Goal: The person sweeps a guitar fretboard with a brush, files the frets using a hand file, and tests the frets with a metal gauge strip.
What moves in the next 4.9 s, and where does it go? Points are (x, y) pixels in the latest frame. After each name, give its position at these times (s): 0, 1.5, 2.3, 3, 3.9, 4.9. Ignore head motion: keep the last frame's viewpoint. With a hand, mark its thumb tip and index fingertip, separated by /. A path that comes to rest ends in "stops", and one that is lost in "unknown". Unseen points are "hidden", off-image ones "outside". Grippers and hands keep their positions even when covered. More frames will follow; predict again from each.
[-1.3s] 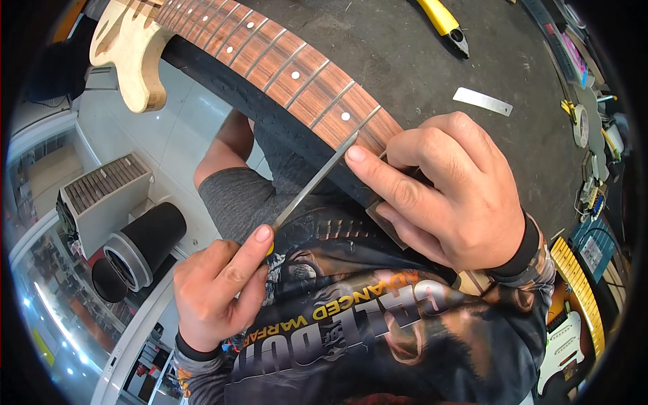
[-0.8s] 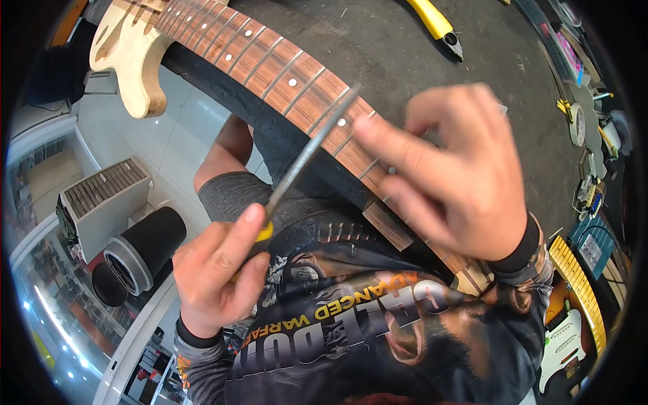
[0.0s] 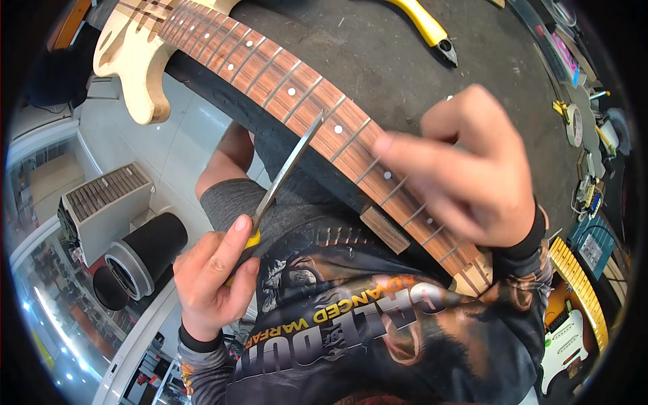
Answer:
hand file with yellow and black handle: (258, 216) (305, 249) (313, 243) (318, 237) (333, 220) (325, 227)
left hand: (250, 263)/(244, 214) (276, 289)/(292, 243) (279, 290)/(298, 236) (285, 287)/(309, 226) (289, 279)/(317, 211) (291, 274)/(317, 216)
right hand: (426, 160)/(387, 135) (410, 215)/(371, 188) (400, 208)/(367, 186) (407, 210)/(377, 182) (410, 211)/(376, 183) (418, 209)/(384, 168)

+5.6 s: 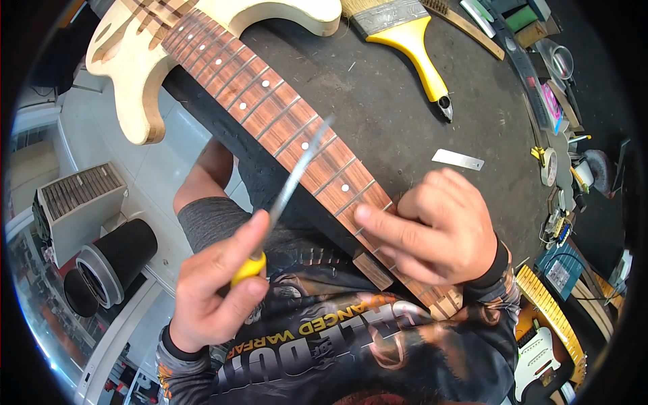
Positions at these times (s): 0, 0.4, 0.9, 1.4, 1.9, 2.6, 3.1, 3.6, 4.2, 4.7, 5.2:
hand file with yellow and black handle: (272, 220) (268, 131) (490, 46) (477, 64) (452, 50) stops
thin metal gauge strip: (458, 160) (458, 160) (458, 160) (453, 160) (470, 163) (485, 120) (513, 91) (516, 95) (541, 74) (388, 131) (339, 152)
wide yellow paintbrush: (402, 36) (402, 36) (402, 36) (402, 36) (402, 36) (413, 63) (298, 187) (326, 116) outside (388, 52) (388, 52)
left hand: (267, 289)/(256, 207) (241, 217)/(238, 78) (460, 50)/(477, 39) (469, 51)/(481, 54) outside (409, 48)/(416, 43) (315, 206)/(314, 109) (383, 147)/(386, 101) outside (382, 161)/(369, 54) (311, 165)/(315, 146)
right hand: (398, 245)/(368, 208) (385, 191)/(376, 155) (468, 163)/(478, 150) (477, 173)/(483, 159) (490, 174)/(495, 163) (505, 131)/(502, 120) (522, 118)/(511, 91) (520, 122)/(512, 96) (541, 104)/(540, 86) (448, 124)/(456, 114) (355, 147)/(347, 124)

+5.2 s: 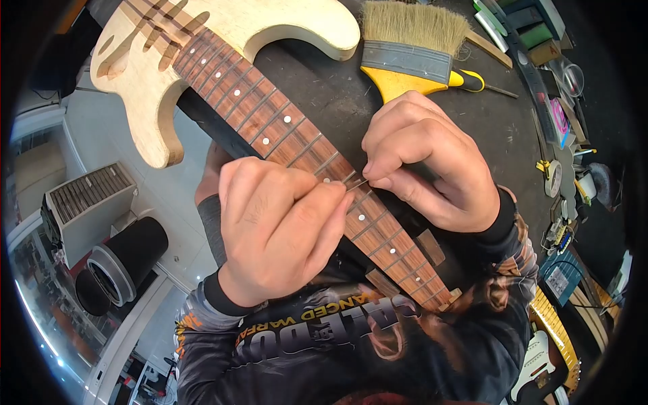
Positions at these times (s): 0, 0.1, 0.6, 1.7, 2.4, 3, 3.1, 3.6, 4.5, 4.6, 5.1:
thin metal gauge strip: (356, 185) (359, 183) (370, 201) (362, 186) (363, 193) (363, 198) (366, 203) (360, 204) (356, 212) (352, 205) (345, 196)
left hand: (330, 195)/(336, 186) (331, 197)/(337, 187) (340, 215)/(352, 204) (335, 201)/(347, 192) (333, 207)/(345, 200) (331, 213)/(344, 207) (331, 215)/(344, 208) (329, 215)/(342, 208) (327, 219)/(338, 214) (324, 215)/(335, 210) (320, 208)/(329, 204)
right hand: (371, 184)/(367, 171) (376, 178)/(370, 164) (387, 192)/(383, 179) (381, 178)/(385, 167) (381, 185)/(382, 172) (379, 189)/(381, 176) (381, 193)/(382, 179) (378, 193)/(379, 184) (383, 195)/(375, 191) (380, 192)/(373, 188) (375, 187)/(369, 181)

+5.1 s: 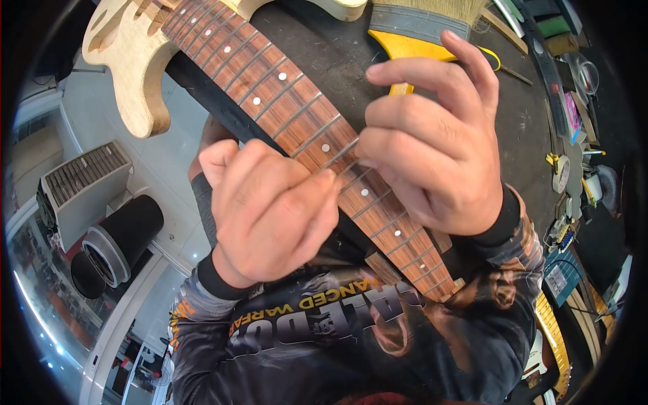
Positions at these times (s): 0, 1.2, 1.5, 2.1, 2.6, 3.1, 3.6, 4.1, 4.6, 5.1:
thin metal gauge strip: (347, 168) (347, 195) (335, 176) (340, 169) (342, 187) (337, 189) (330, 184) (321, 184) (317, 183) (313, 179)
left hand: (318, 182)/(328, 176) (321, 205)/(320, 197) (314, 196)/(313, 187) (304, 189)/(306, 187) (312, 197)/(314, 197) (313, 199)/(309, 201) (311, 199)/(302, 200) (305, 197)/(295, 203) (298, 194)/(292, 202) (293, 192)/(281, 200)
right hand: (382, 160)/(376, 151) (378, 172)/(372, 172) (369, 159)/(362, 161) (371, 152)/(369, 146) (366, 172)/(364, 164) (362, 173)/(357, 168) (355, 175)/(350, 166) (356, 178)/(346, 164) (353, 174)/(337, 163) (356, 160)/(331, 152)

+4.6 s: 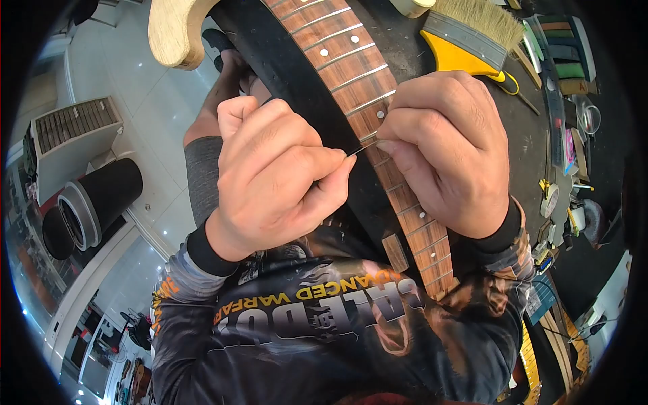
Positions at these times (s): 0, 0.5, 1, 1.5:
thin metal gauge strip: (363, 148) (362, 142) (420, 147) (401, 125)
left hand: (333, 160)/(339, 160) (331, 155)/(329, 156) (360, 163)/(381, 153) (366, 142)/(384, 131)
right hand: (395, 148)/(395, 130) (402, 135)/(394, 117) (443, 143)/(460, 113) (425, 128)/(435, 109)

